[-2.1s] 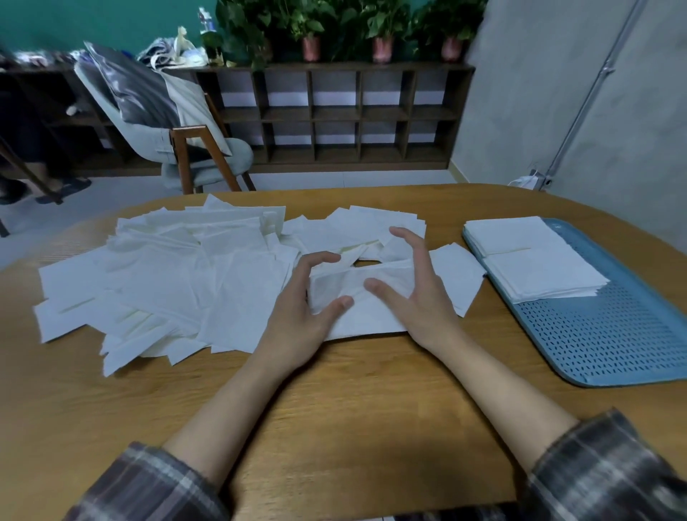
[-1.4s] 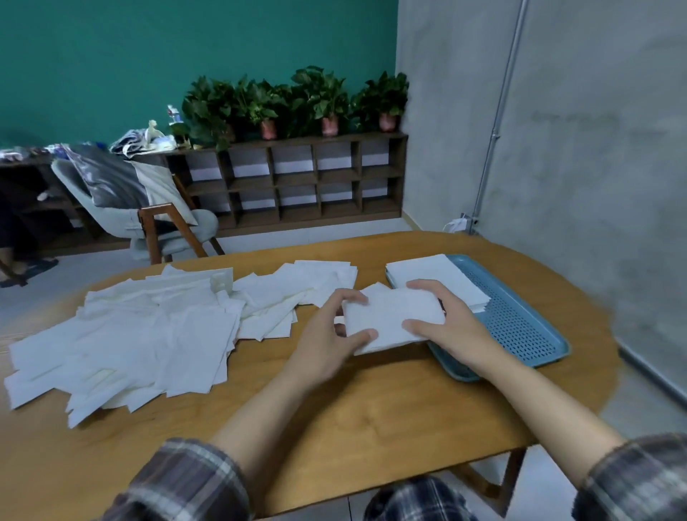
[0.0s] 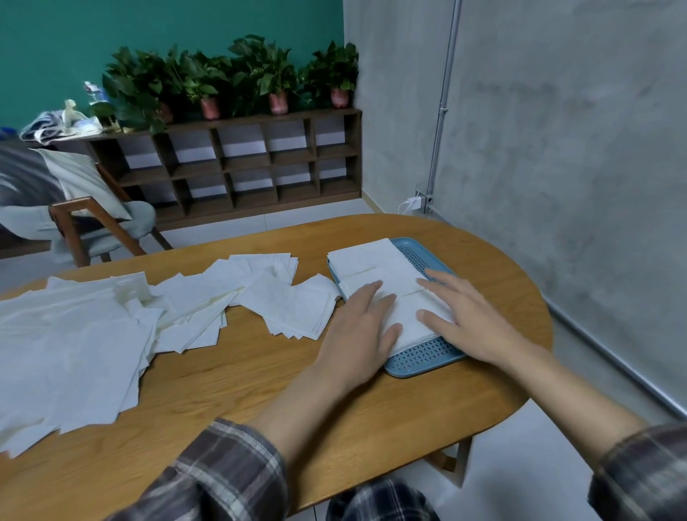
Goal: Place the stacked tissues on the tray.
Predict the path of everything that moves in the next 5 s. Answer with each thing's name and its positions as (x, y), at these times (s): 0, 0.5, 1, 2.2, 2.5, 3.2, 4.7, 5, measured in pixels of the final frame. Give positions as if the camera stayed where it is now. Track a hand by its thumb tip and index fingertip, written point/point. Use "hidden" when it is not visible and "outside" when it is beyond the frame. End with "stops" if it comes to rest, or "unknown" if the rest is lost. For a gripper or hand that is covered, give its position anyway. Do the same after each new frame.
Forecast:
stack of white tissues: (409, 322) (403, 324) (424, 321) stops
stack of white tissues: hidden hidden hidden (217, 359) (219, 362) (202, 330) (208, 327) (208, 329)
small fanned pile of white tissues: (296, 305) (296, 305) (282, 309) (188, 367) (187, 370) (148, 366) stops
left hand: (397, 321)/(391, 291) (400, 329)/(385, 295) (299, 337)/(293, 317) (197, 338)/(195, 333) (204, 344)/(206, 330) (175, 311)/(181, 306) (185, 324)/(186, 318) (191, 335)/(190, 319)
right hand: (420, 311)/(418, 278) (411, 318)/(405, 287) (341, 316)/(333, 297) (232, 334)/(228, 333) (230, 345)/(228, 340) (228, 315)/(232, 290) (242, 324)/(230, 303) (236, 317)/(231, 302)

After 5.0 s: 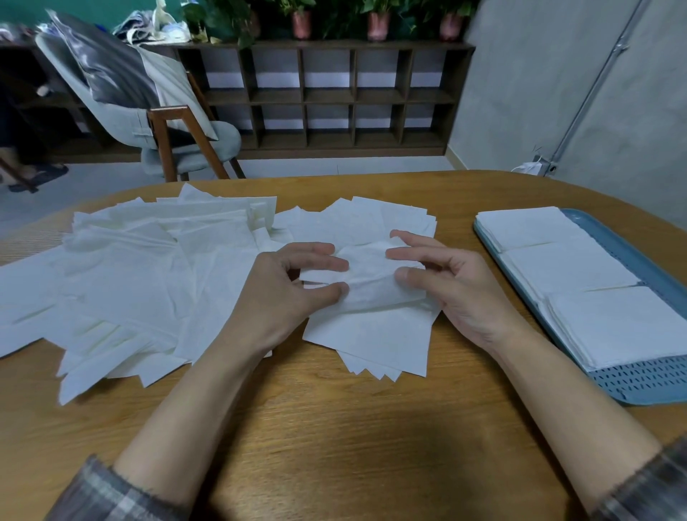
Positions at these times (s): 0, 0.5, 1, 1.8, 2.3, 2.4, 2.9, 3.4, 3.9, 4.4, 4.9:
stack of white tissues: (363, 283) (365, 288) (364, 286) (386, 266) (406, 264) (402, 264) (378, 298) (373, 300) (373, 302) (377, 305) (375, 308)
left hand: (344, 286)/(345, 266) (344, 280)/(347, 258) (340, 257)/(342, 249) (365, 277)/(342, 237) (383, 359)/(382, 332) (377, 352)/(378, 338) (364, 282)/(367, 277) (352, 271)/(351, 260) (359, 272)/(356, 263) (360, 278)/(357, 270) (357, 278)/(357, 279)
right hand: (400, 275)/(392, 255) (400, 280)/(395, 260) (384, 287)/(383, 260) (405, 263)/(398, 246) (420, 253)/(411, 238) (415, 258)/(407, 237) (389, 271)/(380, 274) (390, 274)/(381, 257) (389, 273)/(381, 261) (399, 260)/(389, 263) (393, 263)/(383, 265)

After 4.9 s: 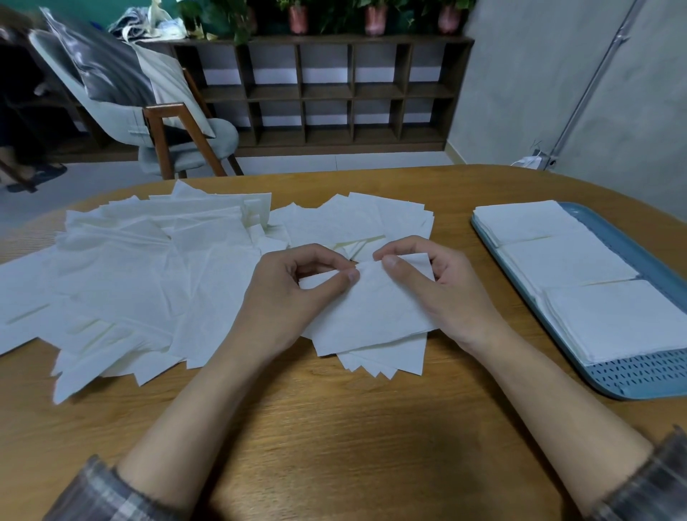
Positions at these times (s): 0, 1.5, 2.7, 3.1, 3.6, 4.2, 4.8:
stack of white tissues: (370, 304) (394, 267) (378, 283) (372, 291) (372, 293) (372, 296) (374, 291)
small fanned pile of white tissues: (381, 357) (391, 329) (380, 351) stops
left hand: (352, 274)/(351, 275) (377, 356)/(383, 333) (349, 266)/(342, 241) (343, 267)/(349, 263) (350, 272)/(355, 268) (347, 263)/(347, 240) (336, 256)/(341, 255)
right hand: (388, 258)/(378, 260) (415, 259)/(402, 235) (402, 260)/(391, 252) (382, 276)/(388, 216) (375, 277)/(387, 210) (381, 277)/(387, 210) (387, 282)/(374, 264)

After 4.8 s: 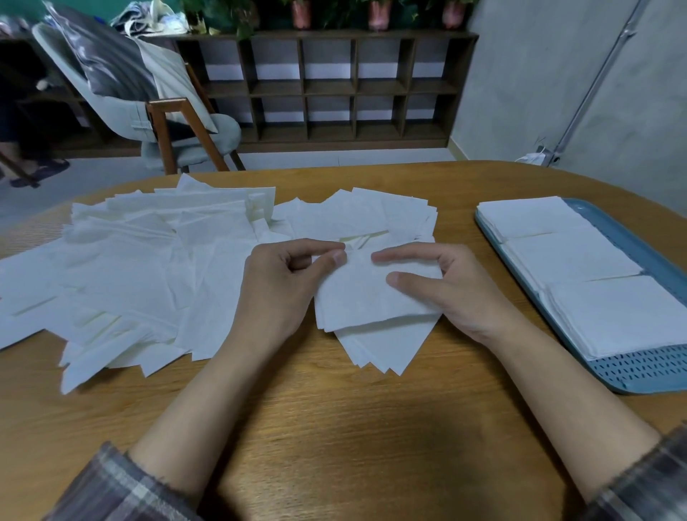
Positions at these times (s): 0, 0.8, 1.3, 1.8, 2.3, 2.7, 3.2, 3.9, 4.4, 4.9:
stack of white tissues: (378, 285) (407, 252) (406, 251) (379, 276) (375, 277) (375, 283) (381, 272) (392, 255) (403, 252) (387, 246)
left hand: (341, 250)/(345, 249) (369, 328)/(379, 313) (365, 289)/(367, 293) (333, 253)/(348, 254) (346, 262)/(352, 256) (350, 264)/(357, 258) (345, 248)/(344, 225) (351, 260)/(332, 218) (380, 330)/(373, 317) (374, 294)/(371, 289)
right hand: (391, 276)/(378, 258) (427, 245)/(414, 225) (426, 242)/(411, 224) (408, 248)/(390, 247) (389, 268)/(386, 232) (378, 274)/(398, 198) (391, 262)/(413, 190) (408, 255)/(398, 233) (421, 252)/(406, 229) (428, 219)/(392, 239)

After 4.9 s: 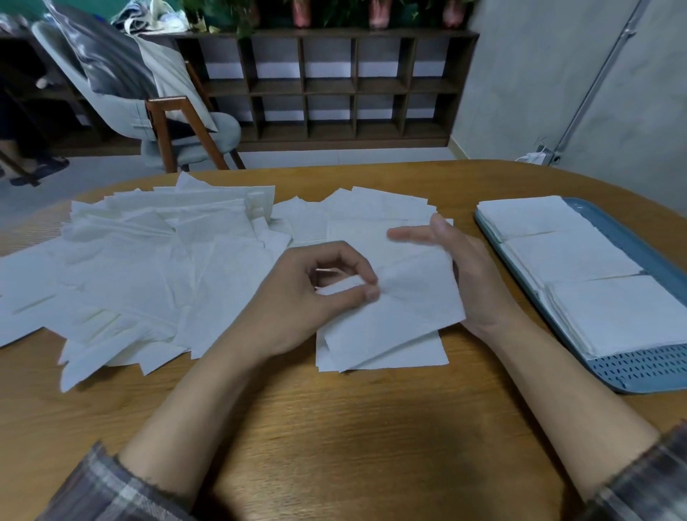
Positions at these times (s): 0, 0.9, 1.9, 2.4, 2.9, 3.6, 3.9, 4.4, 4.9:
stack of white tissues: (386, 245) (376, 275) (376, 273) (401, 256) (401, 256) (375, 276) (375, 280) (381, 280) (381, 279)
small fanned pile of white tissues: (386, 348) (386, 348) (386, 348) (386, 348) (382, 347) (359, 340) stops
left hand: (373, 292)/(370, 288) (354, 265)/(357, 254) (336, 253)/(344, 230) (365, 293)/(354, 242) (374, 318)/(374, 317) (349, 258)/(352, 251) (352, 263)/(355, 256) (344, 250)/(337, 231) (355, 266)/(345, 227)
right hand: (427, 218)/(391, 238) (387, 266)/(388, 218) (389, 261)/(392, 206) (418, 250)/(406, 230) (418, 249)/(405, 230) (398, 256)/(390, 247) (385, 266)/(388, 218) (391, 262)/(409, 194) (396, 267)/(386, 254)

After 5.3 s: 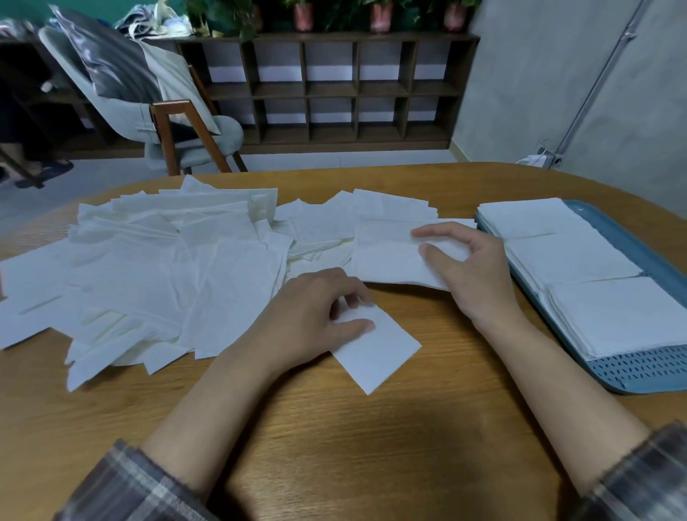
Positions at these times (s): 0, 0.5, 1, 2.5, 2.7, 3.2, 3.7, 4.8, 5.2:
stack of white tissues: (411, 254) (398, 259) (382, 279) (382, 278) (380, 282) (391, 263) (423, 245) (421, 228) (431, 233)
small fanned pile of white tissues: (370, 344) (362, 351) (366, 295) hidden hidden hidden hidden hidden hidden
loose spread of white tissues: (337, 226) (337, 226) (337, 226) (337, 226) (337, 226) (337, 226) (339, 235) (365, 296) (346, 321)
left hand: (371, 322)/(373, 303) (380, 327)/(369, 324) (364, 276)/(353, 244) (371, 275)/(358, 229) (358, 269)/(352, 229) (336, 270)/(340, 242) (354, 292)/(347, 285) (348, 283)/(351, 282) (335, 253)/(341, 250)
right hand: (425, 246)/(414, 235) (411, 247)/(399, 242) (401, 255)/(391, 249) (382, 276)/(401, 208) (383, 265)/(406, 201) (405, 265)/(394, 247) (435, 244)/(423, 228) (441, 234)/(429, 214) (421, 219)/(389, 241)

